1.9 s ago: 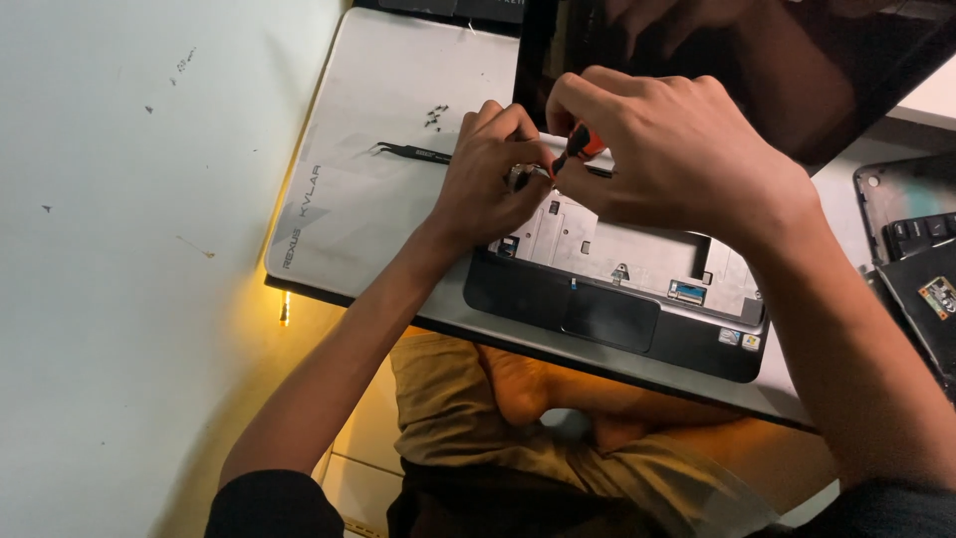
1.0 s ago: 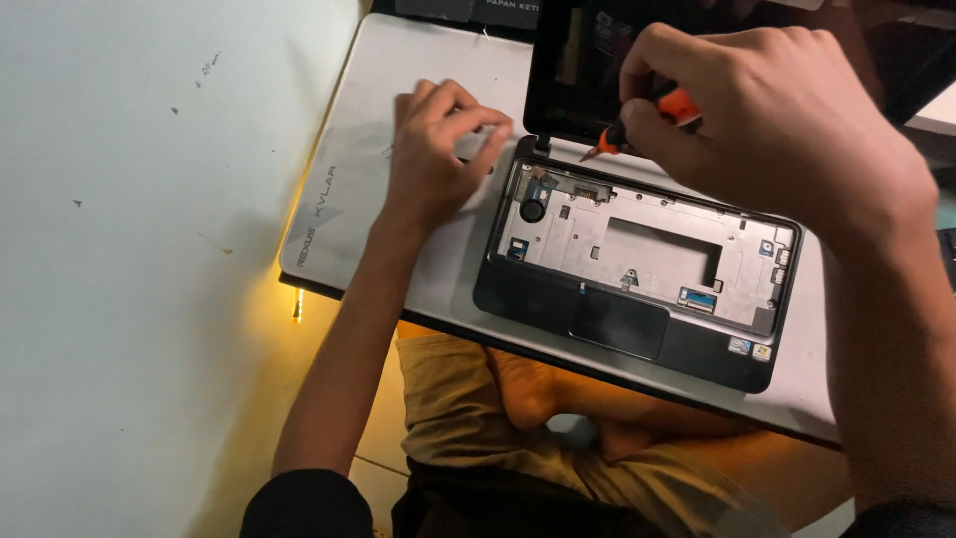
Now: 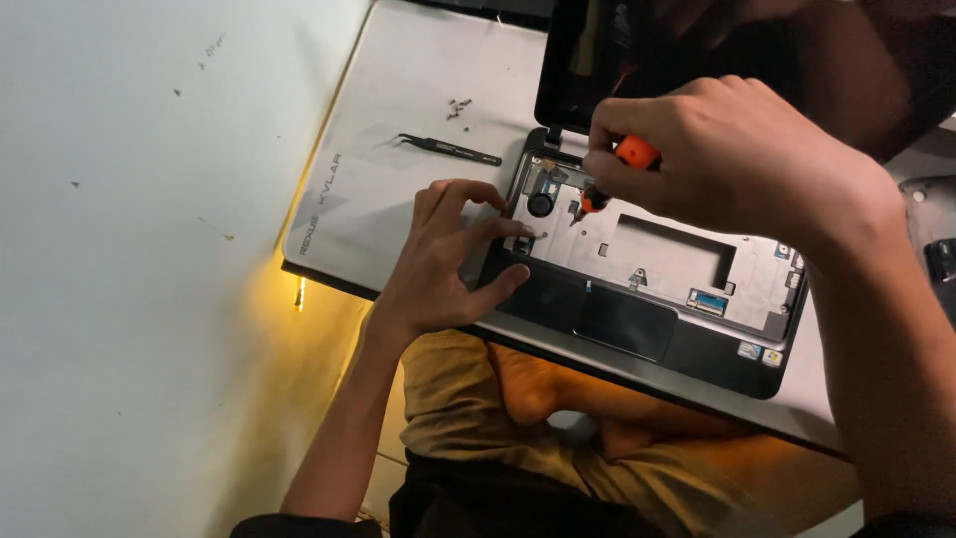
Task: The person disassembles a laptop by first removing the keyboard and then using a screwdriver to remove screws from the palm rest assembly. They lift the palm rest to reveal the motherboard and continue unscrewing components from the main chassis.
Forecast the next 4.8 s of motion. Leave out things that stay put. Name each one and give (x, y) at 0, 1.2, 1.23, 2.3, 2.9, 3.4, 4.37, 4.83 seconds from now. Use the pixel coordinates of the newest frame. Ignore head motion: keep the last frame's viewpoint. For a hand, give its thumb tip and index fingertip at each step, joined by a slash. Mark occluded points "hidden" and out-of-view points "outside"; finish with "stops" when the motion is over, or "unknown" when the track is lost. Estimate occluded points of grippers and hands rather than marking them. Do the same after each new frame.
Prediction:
orange and black screwdriver: (617, 170) (822, 136) (822, 137) (718, 156) (941, 209) (863, 263) (827, 239) (827, 239)
left hand: (529, 270)/(529, 232) (680, 378)/(709, 292) (661, 369)/(691, 286) (487, 246)/(477, 248) (522, 203)/(511, 177) (541, 145)/(529, 134) (546, 128)/(528, 133) (543, 130)/(528, 135)
right hand: (601, 165)/(635, 175) (774, 114)/(825, 154) (780, 115)/(828, 152) (718, 143)/(732, 155) (947, 211)/(934, 221) (831, 255)/(875, 246) (787, 208)/(828, 219) (793, 217)/(827, 216)

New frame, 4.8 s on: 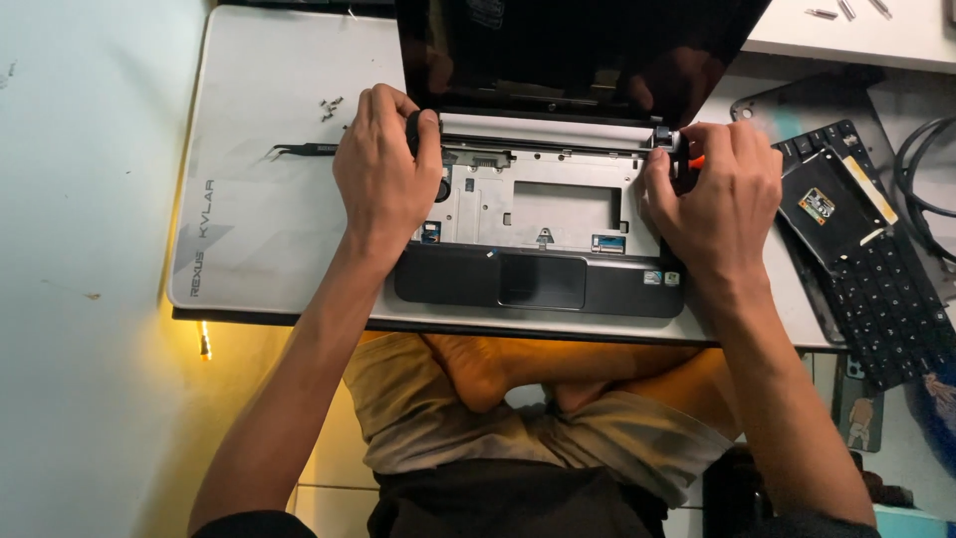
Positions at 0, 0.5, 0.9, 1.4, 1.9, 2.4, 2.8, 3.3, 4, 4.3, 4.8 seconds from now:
orange and black screwdriver: (690, 161) (690, 161) (690, 161) (696, 169) (434, 205) (398, 219) (369, 192) (384, 193) (353, 189) (363, 190) (377, 188)
left hand: (424, 114)/(410, 122) (409, 110)/(409, 124) (381, 103)/(386, 125) (409, 254)/(397, 204) (397, 251)/(381, 223) (408, 255)/(383, 225) (407, 254)/(382, 227) (402, 252)/(382, 227) (403, 240)/(390, 212) (406, 240)/(383, 217) (395, 248)/(376, 224)
right hand: (662, 152)/(688, 145) (661, 152)/(692, 141) (662, 154)/(690, 140) (693, 188)/(701, 177) (427, 200)/(435, 201) (386, 226)/(402, 221) (365, 199)/(429, 196) (350, 172)/(407, 152) (343, 220)/(360, 190) (343, 215)/(364, 183) (339, 179)/(400, 164)

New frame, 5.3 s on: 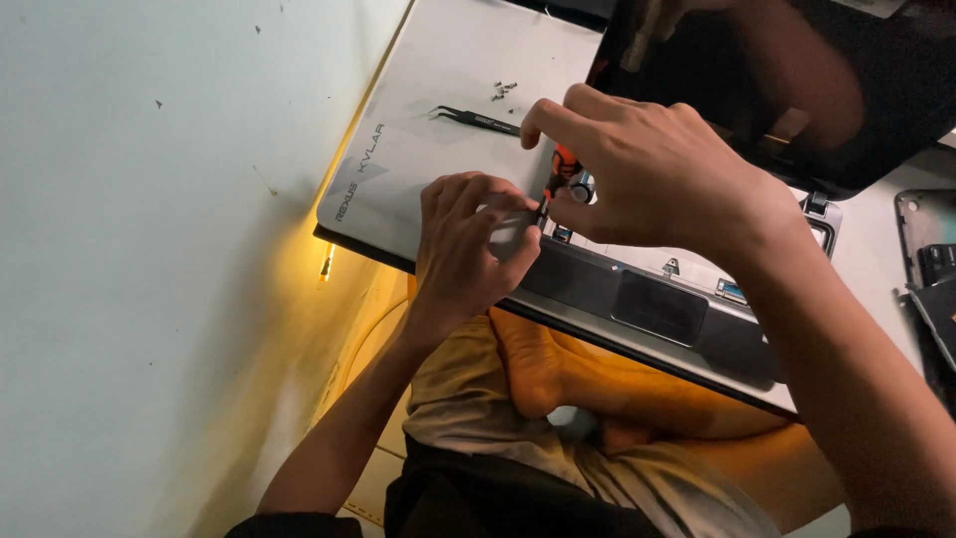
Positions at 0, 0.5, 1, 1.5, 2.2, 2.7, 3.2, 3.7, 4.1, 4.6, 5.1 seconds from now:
orange and black screwdriver: (563, 167) (576, 166) (573, 170) (567, 164) (558, 172) (571, 169) (587, 176) (622, 173) (678, 179) (919, 206) (906, 266)
left hand: (532, 227)/(532, 210) (531, 227)/(532, 212) (532, 226)/(528, 211) (533, 225)/(529, 211) (534, 224)/(530, 211) (532, 225)/(529, 214) (532, 226)/(527, 215) (546, 229)/(540, 213) (530, 197)/(529, 196) (491, 87)/(497, 67) (564, 226)/(552, 177)
right hand: (551, 196)/(544, 136) (562, 182)/(558, 153) (543, 176)/(573, 158) (538, 174)/(562, 139) (542, 165)/(562, 149) (536, 168)/(589, 146) (558, 169)/(592, 160) (591, 156)/(615, 149) (644, 160)/(658, 153) (902, 168)/(916, 180) (940, 179)/(936, 231)

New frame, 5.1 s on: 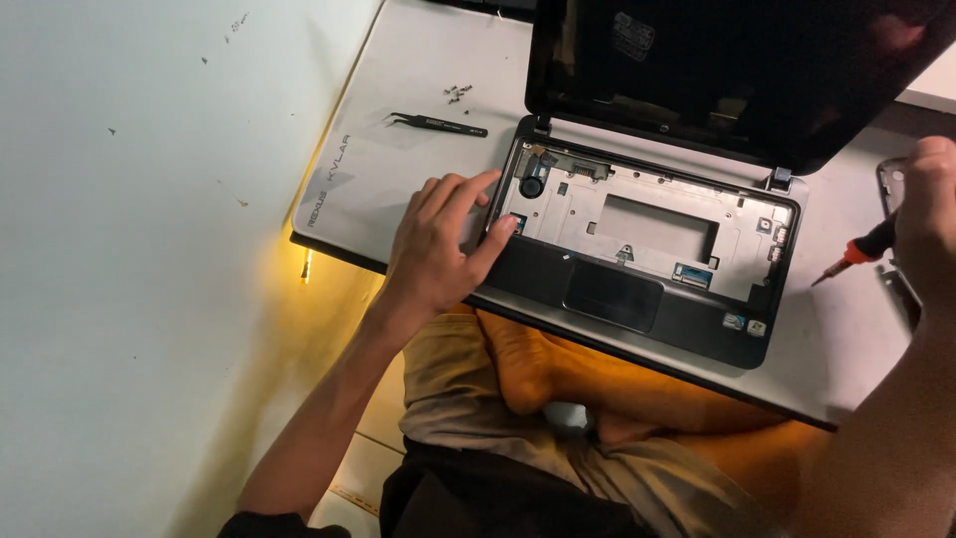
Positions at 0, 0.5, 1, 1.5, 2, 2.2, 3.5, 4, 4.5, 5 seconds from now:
orange and black screwdriver: (881, 239) (847, 188) (831, 205) (872, 212) stops
laptop palm rest assembly: (630, 247) (630, 247) (629, 247) (632, 246) (637, 250) (641, 249) (656, 263) (670, 239) (882, 271) outside
left hand: (507, 218)/(496, 171) (514, 175)/(509, 152) (518, 176)/(514, 161) (517, 181)/(507, 151) (508, 186)/(511, 143) (500, 183)/(509, 147) (487, 202)/(484, 154) (457, 184)/(483, 155) (705, 271)/(721, 175) (848, 378)/(891, 371)
right hand: (924, 143)/(925, 200) (827, 170)/(861, 180) (818, 209)/(834, 245) (774, 246)/(805, 270) (790, 229)/(817, 271) (800, 226)/(818, 265) (800, 411)/(806, 390) (791, 395)/(805, 377) outside outside

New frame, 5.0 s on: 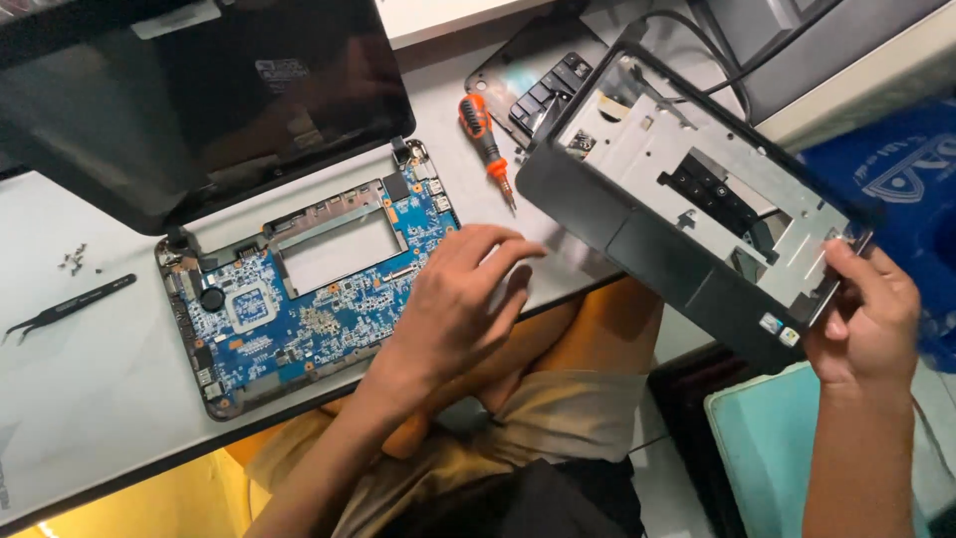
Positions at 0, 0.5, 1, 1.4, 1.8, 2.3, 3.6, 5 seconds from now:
laptop palm rest assembly: (699, 206) (761, 234) (721, 269) (645, 222) (644, 194) (639, 184) hidden (571, 242)
black hard drive caddy: (586, 142) (584, 144) (570, 112) (588, 102) (597, 129) (585, 136) hidden (533, 192)
black laptop keyboard: (657, 164) (657, 164) (657, 164) (657, 164) (657, 164) (657, 164) (642, 140) (660, 143)
left hand: (523, 274)/(537, 250) (551, 176)/(569, 180) (528, 138)/(551, 148) (561, 126)/(570, 132) (566, 172)/(583, 172) (397, 267)/(409, 248) (612, 207)/(617, 160) (515, 147)/(513, 131)
right hand: (833, 249)/(827, 265) (910, 274)/(896, 270) (852, 295)/(852, 299) (774, 259)/(758, 260) (767, 222)/(757, 217) (749, 222)/(771, 198) unknown

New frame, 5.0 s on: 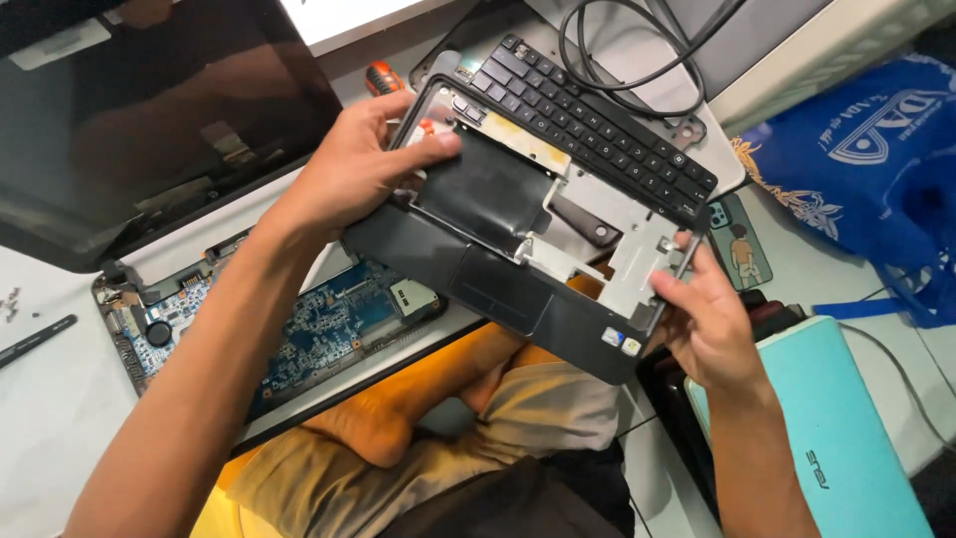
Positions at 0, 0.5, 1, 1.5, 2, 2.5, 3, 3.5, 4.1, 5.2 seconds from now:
laptop palm rest assembly: (530, 236) (580, 238) (674, 235) (670, 255) (635, 258) (629, 243) (609, 183) (592, 161) (604, 192) (391, 352)
black hard drive caddy: (490, 187) (512, 174) (616, 175) (601, 197) (555, 198) (460, 119) (398, 162) (402, 155) (538, 192) (319, 343)
left hand: (457, 144)/(456, 126) (481, 146)/(480, 133) (494, 164)/(483, 134) (563, 244)/(543, 167) (510, 243)/(537, 238) (383, 86)/(383, 81) (403, 158)/(378, 148) (381, 155)/(391, 142) (520, 225)/(552, 180) (316, 376)/(296, 330)
right hand: (661, 276)/(664, 239) (705, 276)/(702, 232) (802, 287)/(806, 248) (789, 294)/(786, 250) (744, 285)/(747, 246) (753, 268)/(744, 231) (728, 230)/(723, 191) (700, 203)/(714, 165) (702, 240)/(724, 193) (640, 336)/(551, 342)

